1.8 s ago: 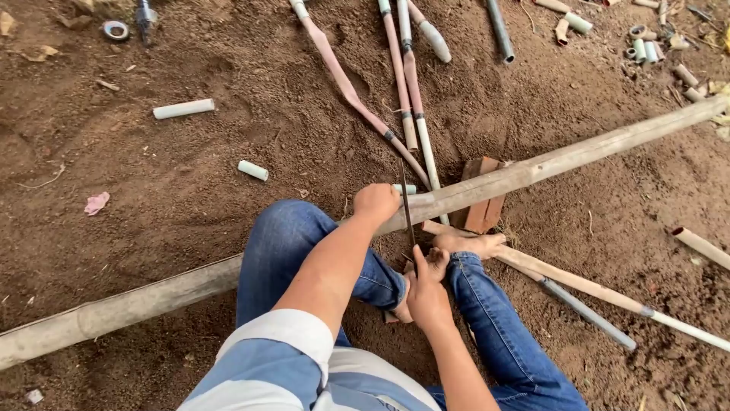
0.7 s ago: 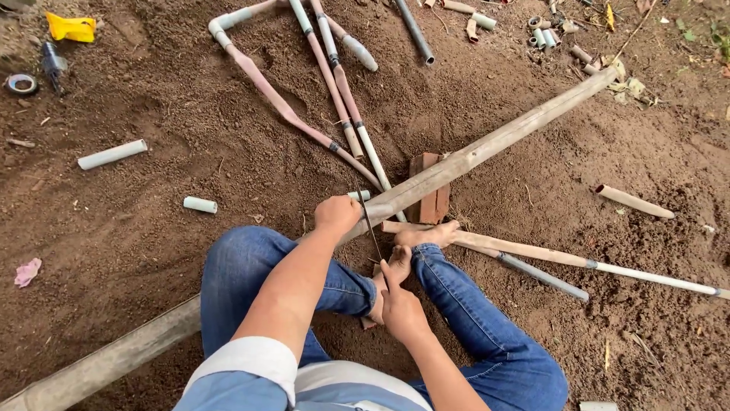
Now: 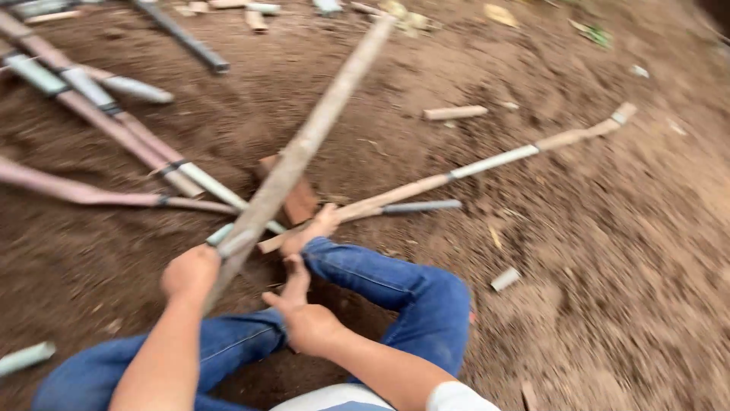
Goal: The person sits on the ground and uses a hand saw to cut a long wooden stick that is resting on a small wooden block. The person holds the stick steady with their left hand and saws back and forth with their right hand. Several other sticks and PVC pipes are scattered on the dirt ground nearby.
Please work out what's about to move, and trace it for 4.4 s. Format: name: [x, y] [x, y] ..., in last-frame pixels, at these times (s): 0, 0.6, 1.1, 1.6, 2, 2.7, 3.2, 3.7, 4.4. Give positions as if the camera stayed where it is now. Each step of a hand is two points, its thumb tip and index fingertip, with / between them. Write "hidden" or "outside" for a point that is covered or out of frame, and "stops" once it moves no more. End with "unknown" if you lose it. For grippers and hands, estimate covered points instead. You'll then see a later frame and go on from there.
hand saw with thin dark blade: [242, 288] [238, 274] [259, 267] [264, 259] [272, 259] [272, 257] [250, 253] [241, 263] [244, 267]
short gray PVC pipe: [228, 248] [220, 250] [234, 238] [248, 228] [249, 237] [239, 231] [226, 244] stops
left hand: [205, 251]/[206, 261] [194, 250]/[193, 267] [209, 239]/[210, 251] [222, 225]/[216, 239] [235, 235]/[241, 254] [215, 233]/[215, 247] [202, 246]/[203, 257] stops
right hand: [293, 333]/[270, 298] [287, 322]/[262, 293] [299, 310]/[277, 281] [305, 305]/[289, 276] [319, 299]/[304, 272] [309, 305]/[304, 270] [296, 298]/[283, 270] [287, 296]/[269, 274] [291, 305]/[273, 281]

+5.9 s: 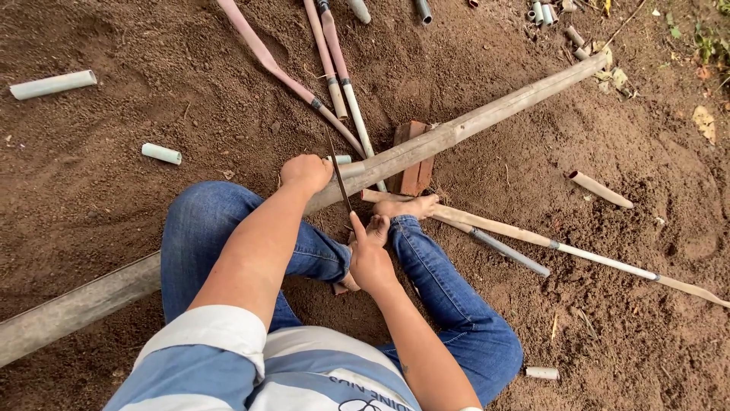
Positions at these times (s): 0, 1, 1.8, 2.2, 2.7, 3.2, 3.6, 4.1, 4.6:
hand saw with thin dark blade: [341, 183] [340, 181] [347, 198] [338, 184] [341, 200] [335, 185] [335, 185] [336, 185] [351, 198]
short gray PVC pipe: [343, 171] [343, 171] [345, 169] [340, 166] [335, 176] [328, 170] [331, 172] [332, 172] [350, 178]
left hand: [323, 162]/[315, 178] [326, 163]/[315, 177] [327, 160]/[320, 177] [320, 158]/[314, 176] [319, 168]/[305, 179] [310, 160]/[295, 175] [314, 161]/[298, 177] [314, 160]/[297, 178] [329, 165]/[319, 173]
right hand: [359, 243]/[356, 212] [356, 241]/[355, 211] [365, 261]/[363, 232] [355, 245]/[354, 215] [356, 257]/[353, 223] [351, 248]/[345, 216] [350, 245]/[344, 214] [353, 250]/[345, 216] [364, 259]/[363, 224]

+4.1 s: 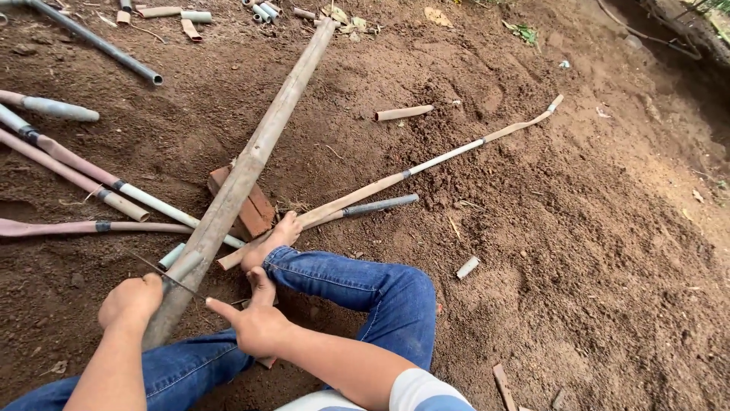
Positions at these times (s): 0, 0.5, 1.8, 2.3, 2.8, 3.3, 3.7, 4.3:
hand saw with thin dark blade: [180, 284] [205, 283] [205, 280] [198, 276] [191, 277] [191, 272] [206, 282] [197, 276]
short gray PVC pipe: [178, 272] [194, 267] stops
left hand: [146, 276]/[145, 302] [160, 272]/[161, 284] [172, 273]/[175, 286] stops
right hand: [241, 325]/[212, 303] [259, 324]/[233, 296] [261, 322]/[241, 299] [253, 318]/[233, 293] [246, 319]/[225, 293] [246, 320]/[226, 291] [258, 323]/[239, 298] [251, 319]/[232, 294]

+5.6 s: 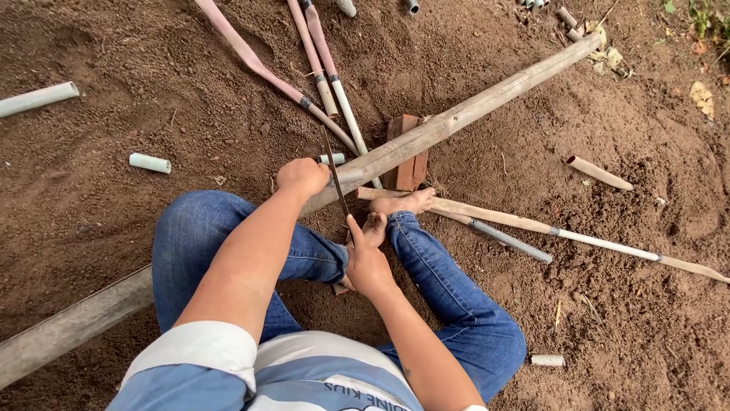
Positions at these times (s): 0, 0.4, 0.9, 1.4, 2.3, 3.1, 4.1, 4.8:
right hand: [355, 248]/[354, 217] [354, 242]/[353, 213] [358, 243]/[357, 213] [366, 244]/[366, 211] [364, 258]/[364, 228] [351, 233]/[352, 202] [354, 241]/[351, 209] [356, 245]/[356, 214]

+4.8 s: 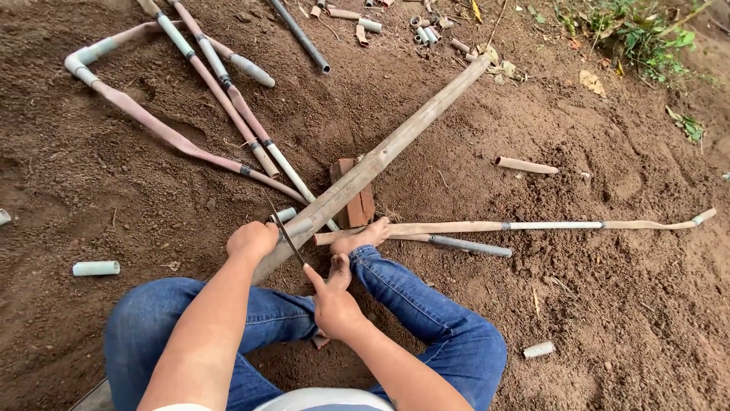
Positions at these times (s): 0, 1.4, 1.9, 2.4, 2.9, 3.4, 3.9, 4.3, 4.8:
hand saw with thin dark blade: [290, 241] [291, 243] [289, 244] [279, 242] [280, 245] [284, 250] [289, 254] [297, 254] [296, 250]
short gray PVC pipe: [290, 231] [293, 234] [289, 235] [273, 231] [271, 231] [272, 230] [277, 232] [292, 237] [292, 235]
left hand: [268, 226]/[265, 239] [269, 229]/[269, 251] [266, 229]/[265, 247] [251, 225]/[242, 242] [247, 225]/[240, 245] [248, 225]/[241, 247] [256, 225]/[248, 245] [272, 229]/[265, 244] [269, 227]/[265, 242]
right hand: [317, 295]/[310, 265] [322, 300]/[313, 268] [318, 303]/[311, 271] [310, 296]/[297, 267] [313, 305]/[300, 273] [314, 307]/[303, 277] [318, 311]/[308, 280] [323, 313]/[317, 280] [327, 302]/[316, 271]

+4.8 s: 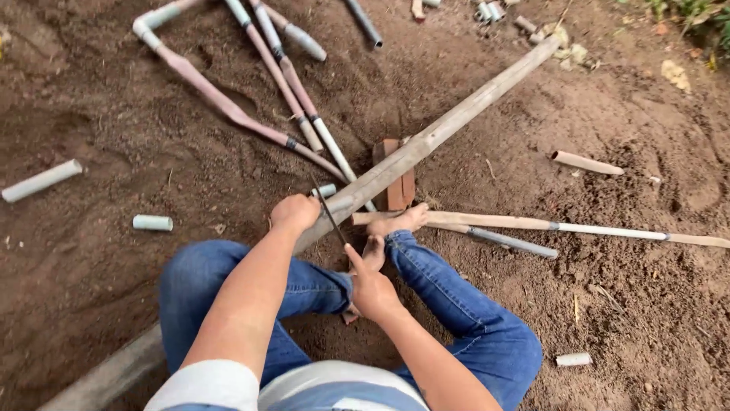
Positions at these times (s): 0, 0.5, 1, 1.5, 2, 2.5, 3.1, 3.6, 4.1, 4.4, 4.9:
hand saw with thin dark blade: [333, 221] [331, 216] [328, 211] [331, 209] [334, 204] [334, 214] [327, 213] [329, 214] [331, 217] [335, 224] [334, 223]
right hand: [358, 276]/[350, 245] [352, 269]/[347, 240] [351, 268]/[346, 237] [353, 263]/[347, 228] [356, 267]/[354, 236] [356, 270]/[350, 241] [351, 271]/[345, 239] [350, 268]/[344, 236] [354, 274]/[349, 245] [359, 282]/[354, 253] [356, 280]/[353, 251]

